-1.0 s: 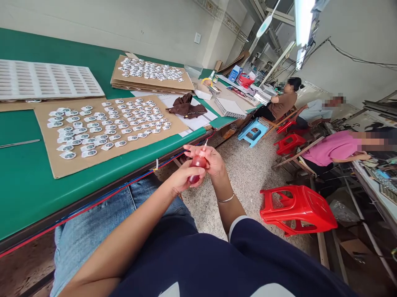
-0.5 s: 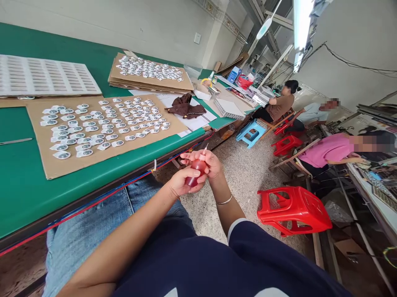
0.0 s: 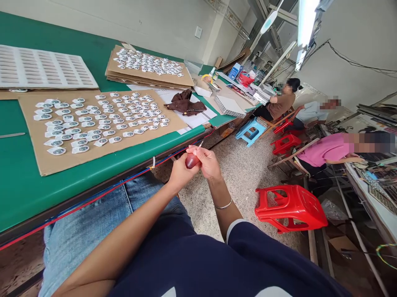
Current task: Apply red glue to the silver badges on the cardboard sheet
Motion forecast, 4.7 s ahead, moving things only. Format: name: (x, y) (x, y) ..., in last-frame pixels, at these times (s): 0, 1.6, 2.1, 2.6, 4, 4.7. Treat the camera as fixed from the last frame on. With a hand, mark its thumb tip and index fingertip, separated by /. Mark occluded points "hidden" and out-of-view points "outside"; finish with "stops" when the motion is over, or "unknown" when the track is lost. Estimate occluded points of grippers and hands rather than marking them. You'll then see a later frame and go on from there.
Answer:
red glue squeeze bottle: (192, 160) (186, 100) (184, 104) stops
dark brown cloth rag: (185, 104) (185, 104) (182, 104) (182, 101) (178, 97) (177, 99)
left hand: (199, 165)/(195, 158) (192, 99)/(187, 99) (190, 104)/(185, 103) stops
right hand: (197, 150)/(189, 151) (200, 100)/(202, 100) (200, 103)/(202, 103) (197, 95)/(199, 95) (194, 93)/(192, 96) (196, 92)/(195, 94)

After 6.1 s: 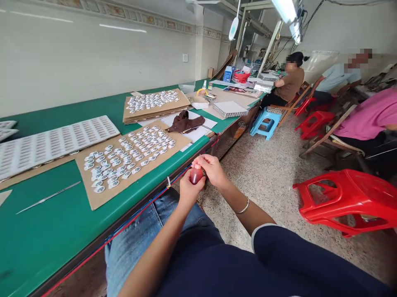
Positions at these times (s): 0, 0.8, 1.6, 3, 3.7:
red glue squeeze bottle: (196, 175) (226, 155) hidden (241, 141) (223, 152)
left hand: (204, 176)/(200, 171) (201, 194)/(197, 183) (201, 200)/(200, 191) stops
right hand: (198, 156)/(195, 161) (233, 144)/(231, 147) unknown

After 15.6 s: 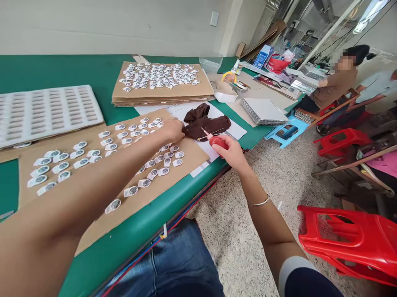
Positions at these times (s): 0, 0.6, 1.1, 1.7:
red glue squeeze bottle: (218, 143) (210, 137) (212, 140) (234, 134)
right hand: (214, 146)/(214, 140) (204, 139)/(207, 133) (208, 142)/(209, 137) (240, 128)/(228, 129)

